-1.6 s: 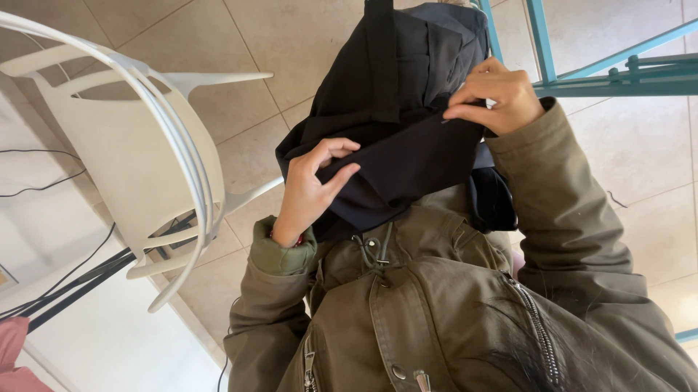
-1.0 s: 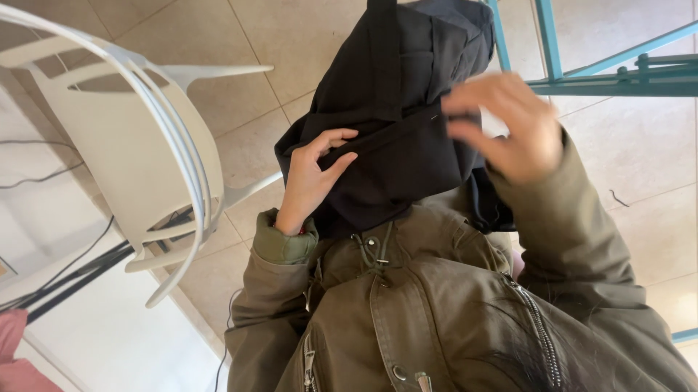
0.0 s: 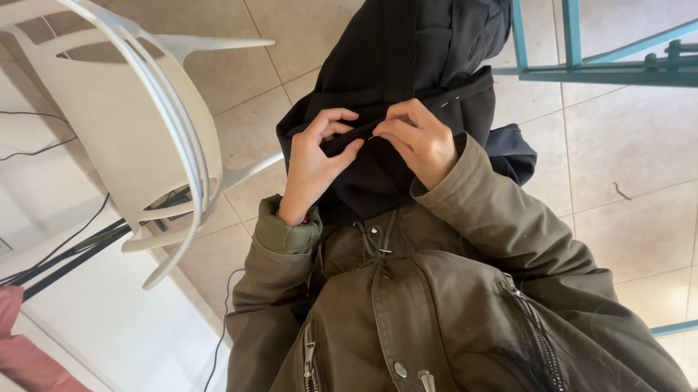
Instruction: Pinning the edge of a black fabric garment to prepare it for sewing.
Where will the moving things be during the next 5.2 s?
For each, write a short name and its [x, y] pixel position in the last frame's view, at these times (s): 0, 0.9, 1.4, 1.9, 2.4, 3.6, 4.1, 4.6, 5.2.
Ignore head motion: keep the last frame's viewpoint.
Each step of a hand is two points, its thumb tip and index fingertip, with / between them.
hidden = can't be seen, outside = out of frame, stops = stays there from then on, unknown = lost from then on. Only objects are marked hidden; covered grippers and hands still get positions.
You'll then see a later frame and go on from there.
silver straight pin: [372, 136] [369, 133] [368, 133] [368, 133] [372, 134] [377, 141] [378, 141] [397, 160] [392, 171]
left hand: [361, 144]/[351, 116] [363, 139]/[351, 119] [358, 141]/[339, 128] [360, 142]/[341, 133] [361, 144]/[341, 137] [368, 149]/[349, 135] [370, 149]/[351, 137] [378, 168]/[364, 143] [369, 188]/[369, 182]
right hand: [387, 135]/[381, 131] [387, 132]/[379, 124] [387, 135]/[379, 127] [387, 137]/[378, 128] [383, 136]/[380, 128] [391, 139]/[387, 135] [393, 139]/[388, 136] [412, 143]/[407, 133] [462, 156]/[464, 146]

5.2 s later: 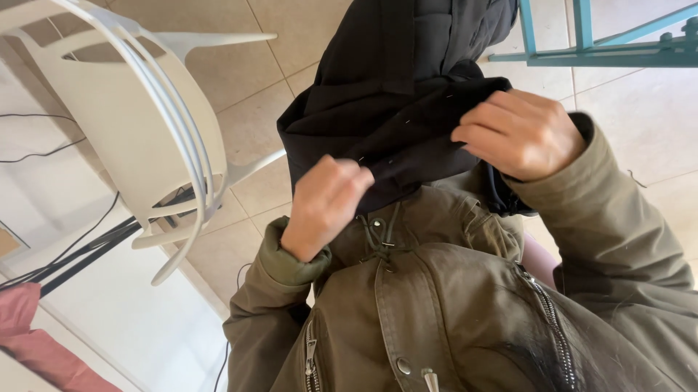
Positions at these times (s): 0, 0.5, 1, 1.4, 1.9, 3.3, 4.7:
black fabric garment: [393, 136] [392, 138] [401, 140] [398, 141] [385, 149] [390, 144] [396, 138]
silver straight pin: [389, 166] [401, 183] [375, 157] [378, 163] [379, 197] hidden [351, 159]
left hand: [366, 183]/[365, 177] [373, 205]/[373, 202] [356, 163]/[349, 158] [361, 171]/[359, 166] [364, 212]/[359, 224] [357, 193]/[367, 181] [367, 116]/[366, 131]
right hand: [461, 147]/[463, 138] [487, 145]/[493, 149] [467, 103]/[474, 96] [470, 109]/[479, 101] [515, 127]/[512, 136] [513, 114]/[517, 130] [440, 79]/[437, 70]

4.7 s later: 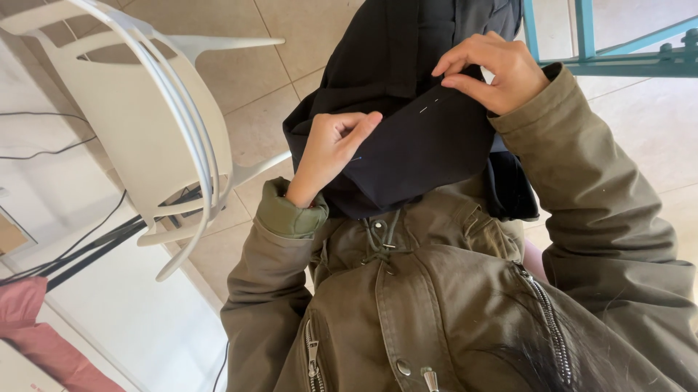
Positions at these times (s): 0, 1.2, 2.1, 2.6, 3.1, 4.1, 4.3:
black fabric garment: [401, 139] [403, 140] [414, 127] [418, 123] [417, 124] [414, 126] [419, 123]
left hand: [374, 116]/[372, 132] [401, 123]/[387, 132] [394, 111]/[384, 111] stops
right hand: [446, 82]/[443, 74] [446, 87]/[440, 83] outside outside outside outside outside

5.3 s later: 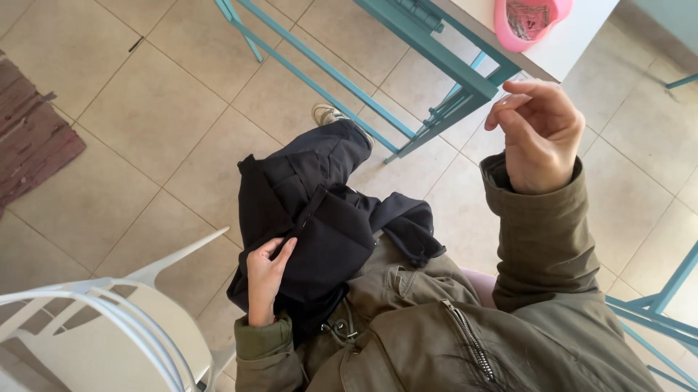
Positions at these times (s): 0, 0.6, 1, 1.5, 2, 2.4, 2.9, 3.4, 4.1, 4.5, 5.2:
black fabric garment: [316, 237] [314, 238] [314, 236] [313, 236] [306, 239] [293, 254] stops
silver straight pin: hidden hidden hidden hidden hidden [301, 247] [290, 245] [288, 244] [287, 246] [286, 247] [291, 250]
left hand: [293, 238]/[291, 243] [294, 240]/[293, 245] [294, 239]/[293, 244] [293, 238]/[293, 242] [296, 238]/[289, 241] [288, 247]/[286, 247] [287, 250]/[285, 249] [284, 252]/[281, 251] [284, 254]/[278, 254] [285, 253]/[278, 254] [289, 251]/[283, 251]
right hand: [503, 112]/[510, 91] outside outside outside [374, 280]/[380, 268] [307, 239]/[307, 236] [297, 238]/[294, 234] [295, 237]/[291, 233] [294, 242]/[291, 237] stops

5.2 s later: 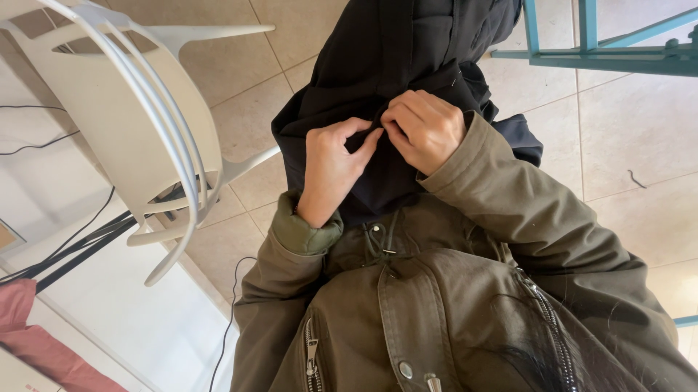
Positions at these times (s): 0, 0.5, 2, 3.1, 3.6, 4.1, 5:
left hand: [381, 129]/[373, 123] [372, 131]/[364, 117] [370, 134]/[364, 124] [368, 131]/[361, 125] [374, 133]/[367, 127] [368, 135]/[363, 124] [374, 141]/[374, 132]

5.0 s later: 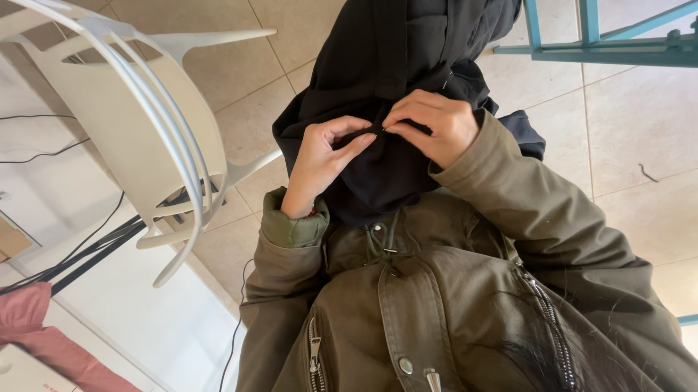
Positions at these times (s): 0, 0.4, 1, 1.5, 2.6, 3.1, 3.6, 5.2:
black fabric garment: [380, 142] [386, 144] [394, 147] [392, 147] [406, 206] [377, 150] [386, 143] [386, 148]
silver straight pin: [383, 130] [395, 154] [392, 144] [398, 138] hidden hidden hidden hidden
left hand: [372, 138]/[372, 129] [375, 164]/[386, 153] [333, 180]/[340, 174] [338, 175]/[345, 168] [288, 242]/[263, 232] [297, 136]/[274, 171] [391, 89]/[370, 111] [382, 121]/[372, 116]
right hand: [393, 128]/[391, 120] [413, 122]/[414, 112] [457, 80]/[459, 85] [466, 95]/[483, 89] [590, 191]/[589, 159] [432, 111]/[436, 96] [443, 112]/[443, 94] [591, 304]/[604, 309]

